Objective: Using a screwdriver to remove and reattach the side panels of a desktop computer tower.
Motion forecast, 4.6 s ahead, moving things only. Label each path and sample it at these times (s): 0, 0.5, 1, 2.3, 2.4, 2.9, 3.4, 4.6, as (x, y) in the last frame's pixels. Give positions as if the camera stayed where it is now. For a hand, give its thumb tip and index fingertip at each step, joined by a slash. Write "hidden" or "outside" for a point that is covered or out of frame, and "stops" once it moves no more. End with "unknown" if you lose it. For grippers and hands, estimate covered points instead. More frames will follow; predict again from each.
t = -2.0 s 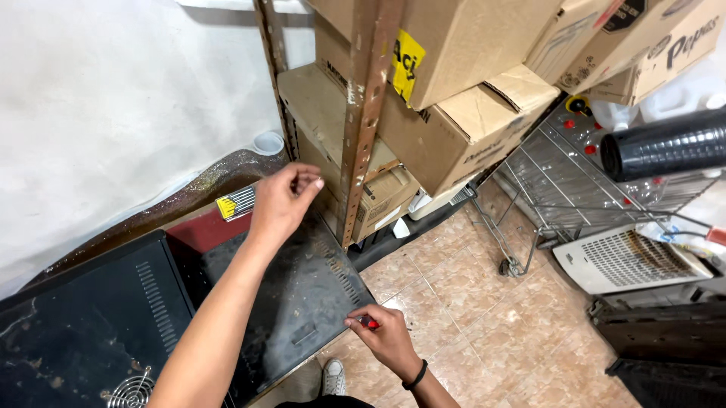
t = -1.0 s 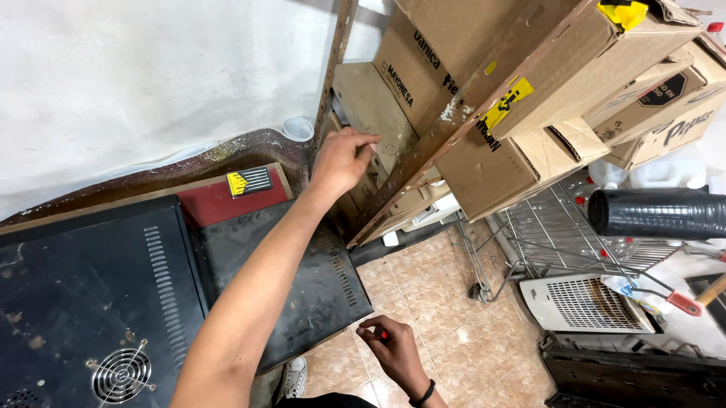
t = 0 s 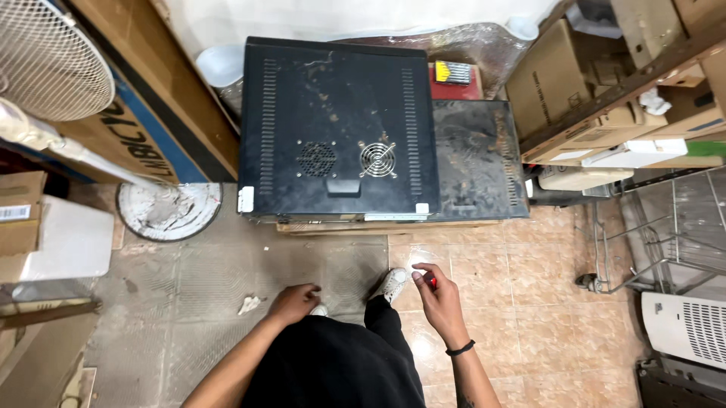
red-handled screwdriver: (429, 279) (399, 282) (338, 291) (292, 275) (291, 276) stops
left hand: (319, 297)/(322, 288) (252, 329)/(250, 326) (303, 265)/(315, 263) (293, 228)/(299, 216) stops
right hand: (416, 274)/(412, 270) (410, 268)/(401, 265) (365, 298)/(356, 289) (290, 299)/(280, 284) (290, 297)/(280, 284) (289, 302)/(270, 294) (293, 304)/(282, 292) (289, 303)/(279, 294)

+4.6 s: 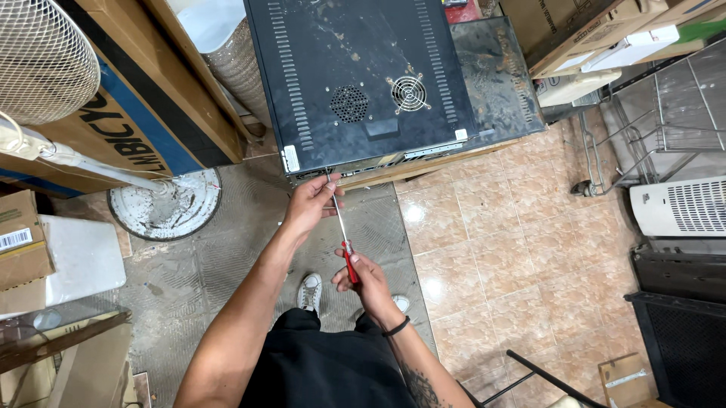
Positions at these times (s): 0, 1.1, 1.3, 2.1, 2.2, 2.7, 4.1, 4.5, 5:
red-handled screwdriver: (344, 233) (343, 231) (347, 227) (344, 227) (344, 230) (348, 225) (350, 226) (355, 224) (347, 222)
left hand: (333, 183)/(339, 173) (332, 181)/(339, 171) (336, 179)/(340, 172) (329, 177)/(337, 170) (329, 175)/(337, 168) (329, 166)/(334, 167) (330, 167)/(330, 169) (328, 167)/(328, 168) (326, 177)/(329, 169)
right hand: (352, 253)/(337, 249) (347, 261)/(346, 252) (346, 257)/(365, 248) (346, 253)/(334, 253) (354, 251)/(334, 251) (354, 251)/(360, 241) (353, 252)/(364, 246) (362, 249)/(371, 243) (349, 252)/(354, 238)

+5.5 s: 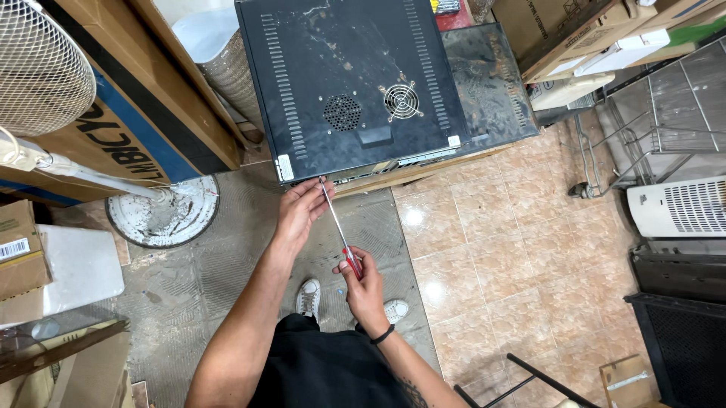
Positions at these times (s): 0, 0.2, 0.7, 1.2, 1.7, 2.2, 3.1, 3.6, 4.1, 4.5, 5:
red-handled screwdriver: (341, 232) (339, 233) (331, 237) (340, 233) (345, 234) (346, 236) (372, 231) (451, 194) (571, 173) (611, 126) (576, 67)
small metal screw: hidden hidden hidden hidden hidden (323, 181) (327, 188) (417, 215) (512, 201) (547, 156) outside
left hand: (322, 185)/(325, 177) (323, 185)/(324, 178) (322, 186)/(324, 177) (322, 175)/(325, 176) (321, 175)/(321, 177) (320, 175)/(317, 177) (333, 189)/(332, 189) (413, 213)/(414, 211) (514, 203)/(507, 200) (548, 156)/(544, 153) outside
right hand: (344, 263)/(348, 249) (342, 263)/(345, 250) (338, 271)/(341, 252) (336, 262)/(341, 253) (344, 264)/(348, 255) (345, 267)/(349, 259) (365, 257)/(367, 255) (420, 213)/(435, 225) (513, 203)/(534, 209) (547, 159)/(565, 163) (559, 111)/(537, 116)

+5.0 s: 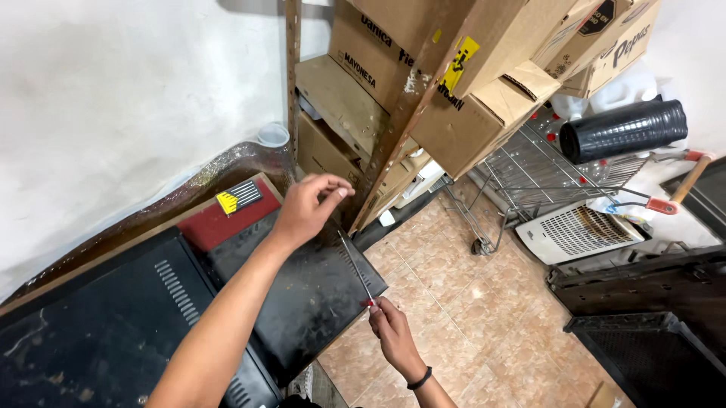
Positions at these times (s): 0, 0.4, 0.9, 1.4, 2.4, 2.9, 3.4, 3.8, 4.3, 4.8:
red-handled screwdriver: (360, 275) (340, 262) (334, 263) (348, 274) (360, 260) (358, 258) (369, 258) stops
black side panel with fan: (102, 340) (102, 340) (102, 340) (102, 340) (102, 340) (102, 340) (107, 380) (106, 372) (76, 395) (73, 398)
desktop computer tower: (111, 345) (111, 345) (111, 345) (111, 345) (111, 345) (111, 345) (113, 387) (104, 383) outside outside
small metal screw: (348, 190) (372, 135) hidden hidden hidden hidden hidden hidden hidden hidden
left hand: (346, 190)/(351, 188) (372, 136)/(369, 133) (368, 133)/(368, 126) (304, 210)/(308, 203) outside outside outside outside outside outside
right hand: (373, 303)/(359, 307) (354, 286)/(343, 293) (348, 285)/(337, 292) (365, 297)/(354, 303) (373, 274)/(376, 269) (364, 275)/(368, 265) (256, 366)/(259, 331) (247, 373)/(256, 330) (227, 376)/(234, 332) outside/(198, 377)

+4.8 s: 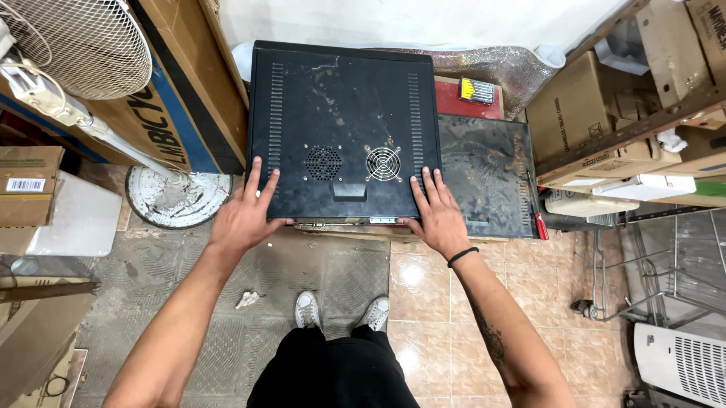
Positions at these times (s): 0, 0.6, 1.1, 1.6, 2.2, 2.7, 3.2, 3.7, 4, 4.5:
black side panel with fan: (345, 131) (344, 135) (346, 120) (348, 90) (439, 43) (525, 90) (503, 147) (496, 186) (482, 199) (483, 179)
left hand: (292, 222)/(278, 171) (286, 219)/(280, 180) (275, 182)/(274, 153) (255, 83)/(251, 44) (267, 46)/outside (452, 216)/(437, 190) (444, 209)/(441, 194) (435, 211)/(429, 199) (437, 266)/(418, 238) (429, 214)/(434, 208)
right hand: (396, 221)/(411, 178) (403, 220)/(413, 181) (437, 193)/(429, 160) (460, 123)/(452, 103) (563, 140)/(543, 113) (522, 209)/(506, 211) (504, 253)/(486, 253) (553, 277)/(559, 274) (544, 282)/(549, 277) (544, 258)/(540, 244)

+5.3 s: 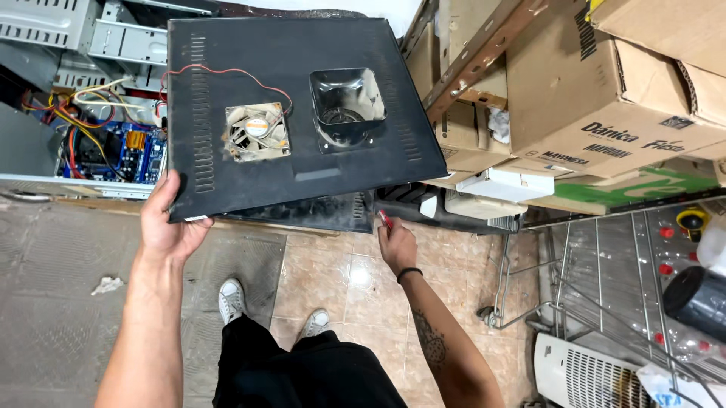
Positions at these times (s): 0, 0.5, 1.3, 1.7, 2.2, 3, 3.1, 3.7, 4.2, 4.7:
red-handled screwdriver: (382, 212) (452, 260) (440, 227) (426, 212) (408, 194) (399, 208) (397, 208) (386, 207) (289, 174) (204, 143)
black side panel with fan: (297, 113) (306, 174) (298, 189) (300, 174) (303, 167) (305, 159) (305, 160) (304, 158) (291, 149) (291, 149)
left hand: (174, 172)/(190, 174) (204, 231)/(219, 217) (216, 237)/(224, 221) (216, 210)/(226, 209) (231, 228)/(222, 209) (228, 225)/(218, 222) (225, 226)/(217, 223) (222, 224)/(213, 219) outside (26, 179)/outside
right hand: (383, 226)/(386, 226) (429, 281)/(420, 284) (395, 246)/(412, 255) (386, 229)/(401, 237) (382, 217)/(392, 222) (379, 236)/(386, 235) (379, 237)/(386, 236) (379, 233)/(383, 235) (281, 214)/(284, 201) (201, 184)/(219, 190)

